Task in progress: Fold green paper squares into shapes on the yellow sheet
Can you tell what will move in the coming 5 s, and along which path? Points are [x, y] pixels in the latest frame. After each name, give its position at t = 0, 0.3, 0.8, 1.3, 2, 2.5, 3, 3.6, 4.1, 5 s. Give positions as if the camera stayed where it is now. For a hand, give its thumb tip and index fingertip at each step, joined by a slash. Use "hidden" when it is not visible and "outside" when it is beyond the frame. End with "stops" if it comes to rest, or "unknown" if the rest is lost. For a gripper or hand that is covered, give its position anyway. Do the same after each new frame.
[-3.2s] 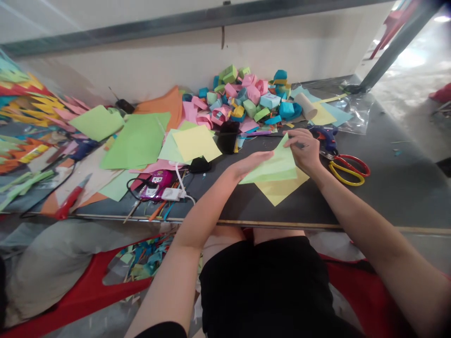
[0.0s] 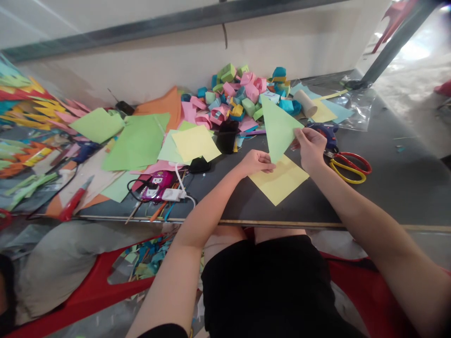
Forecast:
light green paper square: [279, 128] [278, 128] [266, 135] [270, 141] [272, 135] [275, 138] [270, 141] [267, 147] [267, 148] [262, 153]
left hand: [280, 168]/[275, 164] [278, 174]/[273, 167] [264, 141]/[254, 154] [261, 136]/[257, 126] [270, 148]/[264, 137] [262, 141]/[261, 136] [260, 138]/[262, 138] [260, 138]/[261, 134] [262, 139]/[260, 136] [263, 160]/[258, 155]
right hand: [293, 126]/[294, 133] [292, 126]/[293, 134] [280, 136]/[284, 142] [280, 137]/[282, 144] [293, 126]/[289, 138] [283, 139]/[288, 125] [283, 138]/[285, 138] [284, 141]/[284, 136] [286, 138]/[284, 140] [275, 159]/[281, 157]

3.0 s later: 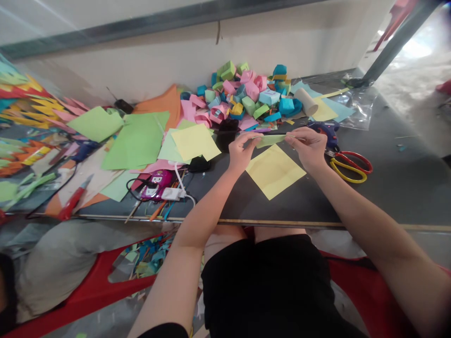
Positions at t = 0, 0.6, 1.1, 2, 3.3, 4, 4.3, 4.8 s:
light green paper square: [271, 140] [268, 146] [267, 147] [262, 152] [265, 147] [266, 143] [269, 144] [271, 148]
left hand: [260, 137]/[262, 137] [260, 137]/[261, 133] [262, 138]/[261, 135] [263, 159]/[258, 154] [259, 153]/[253, 159] [253, 143]/[251, 148] [257, 146]/[255, 149] [262, 142]/[257, 148]
right hand: [283, 137]/[286, 137] [284, 140]/[284, 135] [286, 137]/[284, 139] [275, 159]/[281, 156] [277, 154]/[280, 157] [273, 153]/[280, 157] [273, 150]/[277, 156] [266, 150]/[274, 164]

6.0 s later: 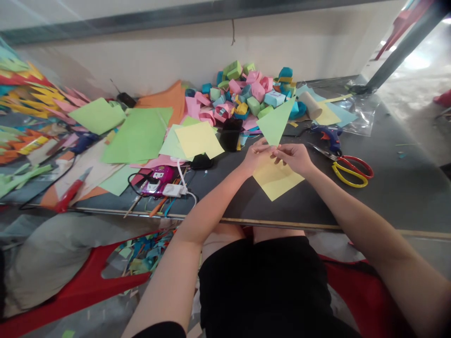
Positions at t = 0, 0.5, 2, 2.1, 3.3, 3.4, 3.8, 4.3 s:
light green paper square: [275, 123] [269, 127] [276, 135] [276, 135] [268, 132] [269, 131] [268, 133] [275, 139]
left hand: [276, 146]/[278, 150] [266, 137]/[263, 147] unknown
right hand: [272, 151]/[272, 155] [269, 154]/[276, 161] [271, 154]/[279, 159] [272, 154]/[281, 158] [272, 151]/[276, 154] [272, 150]/[276, 154] [271, 152]/[276, 158] [283, 156]/[286, 157]

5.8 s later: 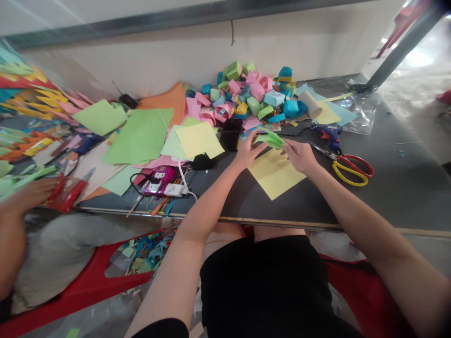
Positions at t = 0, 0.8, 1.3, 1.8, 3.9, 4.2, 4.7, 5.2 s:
light green paper square: [271, 139] [275, 140] [279, 135] [267, 133] [279, 139] [278, 144] [275, 153] [279, 164]
left hand: [266, 141]/[263, 128] [263, 151]/[266, 145] [259, 134]/[255, 146] [248, 125]/[253, 132] unknown
right hand: [281, 143]/[275, 140] [277, 144]/[285, 150] [285, 134]/[293, 146] [281, 138]/[291, 147] [286, 143]/[285, 142] [283, 147]/[283, 144] [285, 150]/[283, 147] [280, 147]/[281, 156]

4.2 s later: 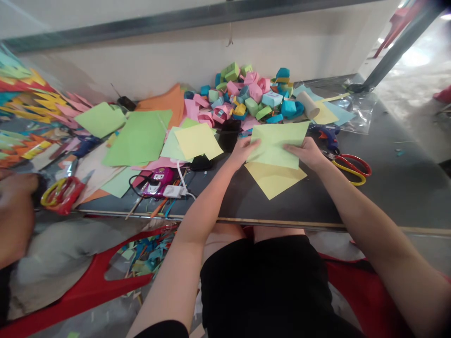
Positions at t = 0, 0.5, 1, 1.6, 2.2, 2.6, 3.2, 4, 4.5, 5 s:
light green paper square: [276, 145] [273, 153] [277, 164] [271, 147] [273, 159] [272, 151] [271, 148] [276, 150] stops
left hand: [262, 138]/[260, 143] [255, 135]/[258, 146] [274, 153]/[270, 143] [272, 146]/[268, 147] [266, 143]/[272, 144] [276, 151]/[272, 152] [268, 144]/[268, 144] [274, 152]/[277, 153] [273, 152]/[276, 152] [271, 150]/[274, 147]
right hand: [281, 147]/[281, 144] [283, 151]/[281, 147] [278, 147]/[279, 156] [274, 148]/[277, 150] [276, 148]/[276, 145] [276, 145]/[277, 146] [277, 147]/[278, 145] [280, 153]/[280, 152] [282, 152]/[282, 151] [290, 147]/[289, 146]

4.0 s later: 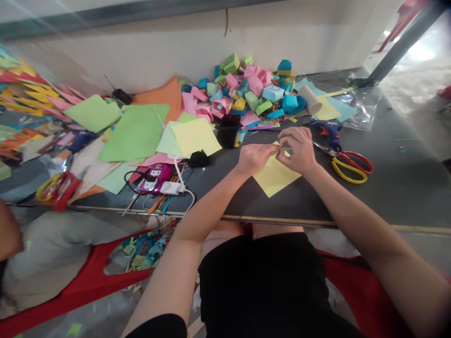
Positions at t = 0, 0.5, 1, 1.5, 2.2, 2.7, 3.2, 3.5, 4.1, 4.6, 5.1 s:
light green paper square: [276, 146] [276, 148] [277, 147] [272, 142] [277, 144] [277, 146] [279, 145] [269, 137] [277, 146] stops
left hand: [274, 148]/[277, 149] [273, 148]/[276, 148] [270, 146]/[274, 143] [262, 134]/[265, 133] [274, 147]/[275, 146] [276, 149]/[277, 150] [273, 143]/[272, 144] [262, 135]/[262, 135] [276, 150]/[276, 149] [277, 150]/[276, 150] [274, 145]/[275, 145]
right hand: [279, 149]/[280, 149] [282, 149]/[282, 148] [290, 143]/[290, 142] [279, 140]/[280, 141] [276, 144]/[277, 145] [280, 150]/[280, 149] [288, 145]/[289, 145] [296, 141]/[299, 140] [282, 152]/[285, 143] [281, 154]/[282, 145] [285, 149]/[288, 139]

